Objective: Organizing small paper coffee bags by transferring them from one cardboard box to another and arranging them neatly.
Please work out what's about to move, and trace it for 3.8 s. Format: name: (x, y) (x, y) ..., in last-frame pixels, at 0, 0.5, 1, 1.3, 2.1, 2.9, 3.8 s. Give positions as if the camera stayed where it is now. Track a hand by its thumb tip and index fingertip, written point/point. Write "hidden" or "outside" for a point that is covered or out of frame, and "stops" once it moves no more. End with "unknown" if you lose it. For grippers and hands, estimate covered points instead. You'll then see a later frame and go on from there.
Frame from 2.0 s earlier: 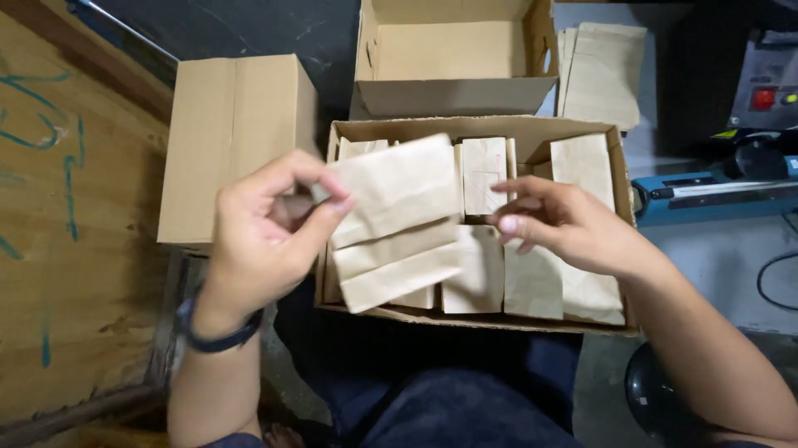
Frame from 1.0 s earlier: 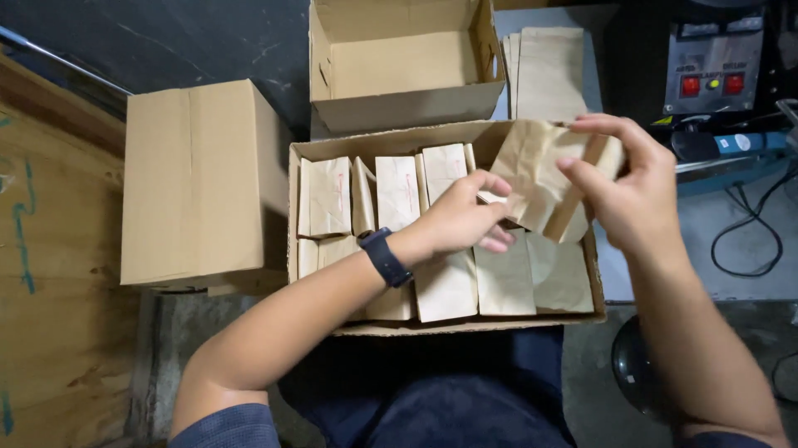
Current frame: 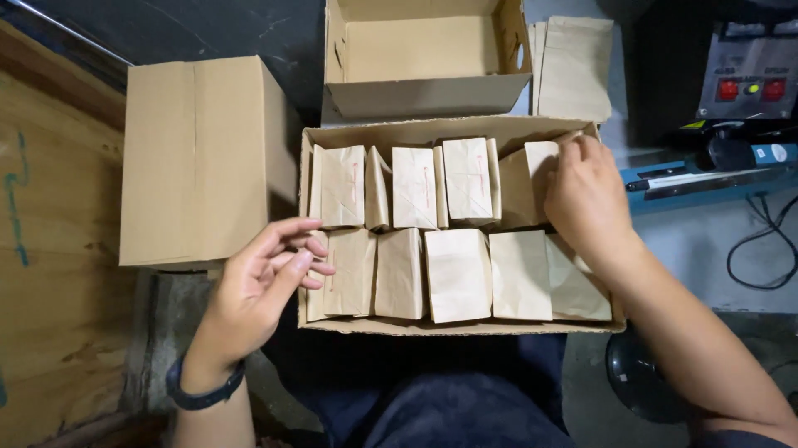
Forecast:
folded paper coffee bag: (534, 182) (519, 181) (509, 182) (482, 185) (508, 182) (516, 183) (516, 183)
folded paper coffee bag: (569, 156) (541, 171) (531, 169) (496, 169) (530, 165) (552, 186) (552, 186)
left hand: (305, 259)/(319, 223) (295, 291)/(303, 259) (301, 291)/(305, 260) (324, 278)/(321, 248) (349, 268)/(340, 265) (368, 278)/(353, 245) (378, 284)/(352, 241)
right hand: (552, 174)/(564, 152) (539, 182)/(552, 178) (532, 182)/(546, 176) (501, 182)/(506, 168) (542, 163)/(563, 192) (457, 302)/(437, 288) (421, 312)/(426, 293)

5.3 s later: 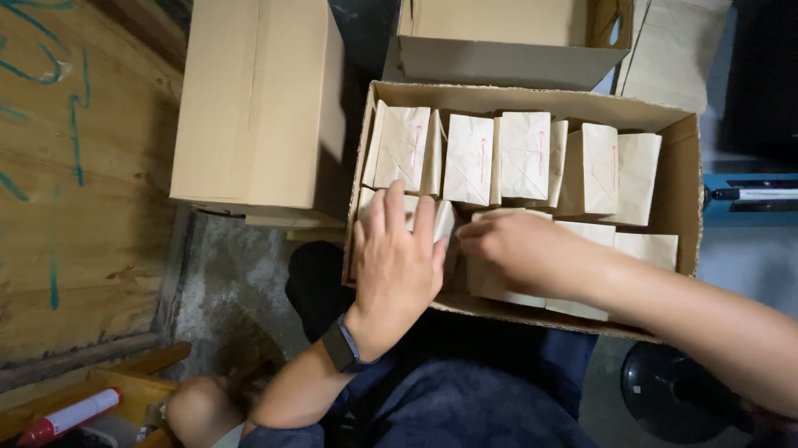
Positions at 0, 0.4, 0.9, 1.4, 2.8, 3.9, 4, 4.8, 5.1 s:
folded paper coffee bag: (443, 224) (446, 216) (433, 221) (433, 221) (433, 221) (433, 221) (433, 221) (433, 221) (422, 220)
folded paper coffee bag: (509, 255) (509, 255) (532, 254) (561, 265) (546, 255) (519, 256) (516, 255) (484, 242) (460, 240)
left hand: (436, 241)/(426, 198) (441, 239)/(457, 233) (491, 254)/(493, 253) (517, 251)/(507, 247) (492, 267)/(468, 189) (504, 269)/(511, 228) (502, 273)/(507, 236) (485, 275)/(482, 232) (467, 274)/(450, 234)
right hand: (496, 258)/(471, 253) (527, 268)/(494, 241) (532, 300)/(531, 262) (556, 305)/(551, 262) (511, 281)/(547, 174) (539, 275)/(547, 245) (531, 276)/(549, 239) (475, 281)/(489, 226) (471, 293)/(481, 222)

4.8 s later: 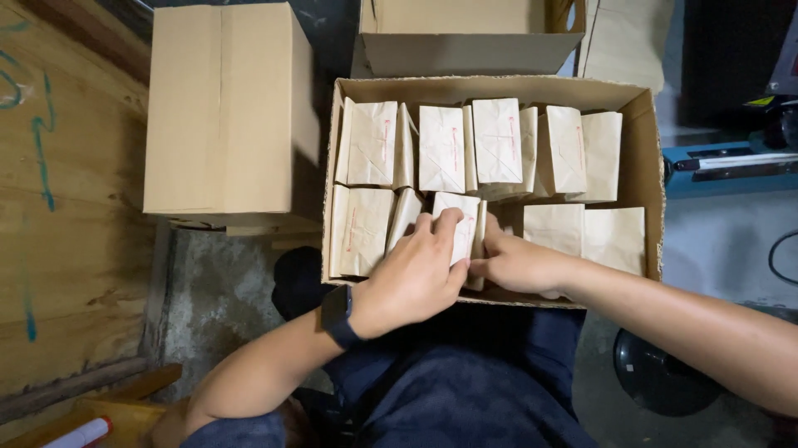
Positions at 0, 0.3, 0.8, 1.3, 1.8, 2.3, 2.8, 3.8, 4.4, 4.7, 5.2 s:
folded paper coffee bag: (456, 228) (433, 228) (429, 227) (424, 230) (427, 227) (429, 226) (430, 221) (431, 231) stops
folded paper coffee bag: (554, 231) (554, 231) (554, 231) (554, 231) (551, 246) (543, 247) (528, 246) (514, 239) (505, 240) (501, 239) (504, 233)
folded paper coffee bag: (615, 239) (615, 239) (615, 239) (615, 239) (615, 239) (615, 239) (615, 239) (615, 239) (607, 247) (589, 247) (557, 244)
left hand: (462, 262)/(457, 220) (445, 263)/(426, 225) (456, 282)/(445, 259) (487, 305)/(460, 275) (492, 301)/(471, 274) (498, 286)/(476, 288) (502, 274)/(489, 266) (506, 251)/(492, 178) (495, 256)/(490, 196) (491, 252)/(489, 198) (502, 263)/(495, 195)
right hand: (454, 269)/(465, 215) (450, 281)/(456, 211) (453, 259)/(467, 214) (475, 276)/(461, 238) (558, 249)/(588, 232) (575, 256)/(560, 231) (540, 268)/(530, 264) (539, 266)/(538, 250) (641, 231)/(650, 248) (604, 238)/(625, 237) (559, 258)/(552, 223)

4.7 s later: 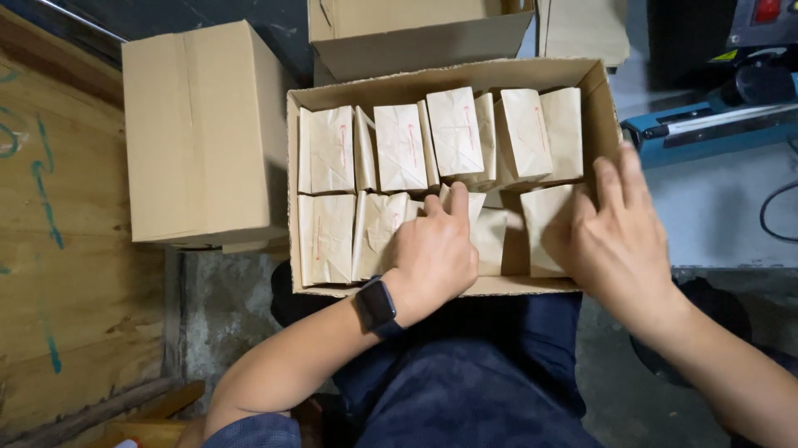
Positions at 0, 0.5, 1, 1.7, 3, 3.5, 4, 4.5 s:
folded paper coffee bag: (525, 134) (525, 134) (525, 134) (525, 134) (525, 134) (525, 134) (509, 123) (496, 120)
folded paper coffee bag: (562, 133) (562, 133) (562, 133) (562, 133) (562, 133) (562, 133) (544, 126) (523, 111)
folded paper coffee bag: (471, 229) (472, 223) (469, 221) (452, 234) stops
folded paper coffee bag: (551, 229) (527, 229) (505, 237) (479, 232) (471, 231) (477, 214) stops
left hand: (464, 243)/(455, 189) (473, 253)/(460, 186) (479, 251)/(456, 189) (366, 235)/(325, 190) (344, 230)/(319, 206) (303, 243)/(293, 207) stops
right hand: (568, 218)/(592, 215) (533, 242)/(524, 207) (512, 244)/(500, 198) (461, 248)/(484, 232) (469, 247)/(508, 250) (604, 182)/(614, 172) (525, 173)/(552, 102) (513, 160)/(522, 128)

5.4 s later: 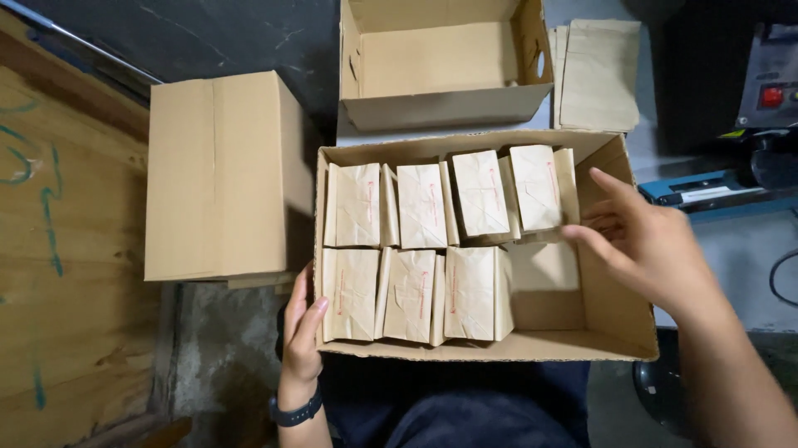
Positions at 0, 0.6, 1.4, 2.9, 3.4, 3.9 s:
large open cardboard box: (480, 246) (464, 241) (460, 209) hidden hidden (464, 213)
stack of flat paper bags: (596, 75) (596, 75) (596, 75) (587, 29) (594, 17) (544, 364)
left hand: (320, 296)/(320, 255) (287, 325)/(313, 283) (291, 286)/(318, 251) unknown
right hand: (570, 238)/(591, 172) (633, 266)/(614, 224) (625, 223)/(613, 195) (594, 69)/(625, 47) (632, 44)/(634, 36) (619, 371)/(623, 333)

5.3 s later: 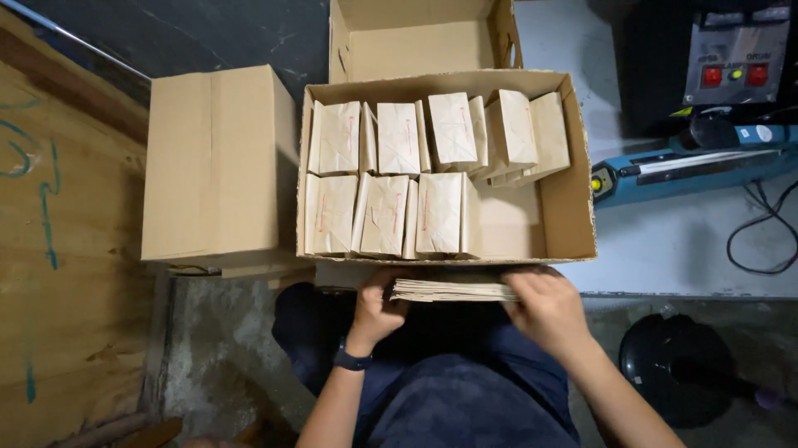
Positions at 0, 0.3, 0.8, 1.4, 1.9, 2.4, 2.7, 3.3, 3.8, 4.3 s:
stack of flat paper bags: (454, 289) (466, 298) (461, 303) (438, 304) outside (383, 23) (388, 35) (374, 51) (367, 52) (360, 54)
left hand: (413, 297)/(410, 281) (429, 301)/(411, 285) (415, 306)/(410, 291) (416, 314)/(403, 295) (306, 206)/(280, 184) (303, 210)/(300, 179) (300, 208)/(306, 182) (297, 208)/(307, 182) (298, 207)/(308, 181) (297, 214)/(307, 184)
right hand: (504, 301)/(504, 288) (497, 298)/(511, 280) (508, 308)/(504, 296) (488, 300)/(475, 289) outside (387, 22)/(409, 24) (392, 40)/(417, 42) (389, 64)/(397, 78) (386, 69)/(391, 76) (384, 61)/(400, 53)

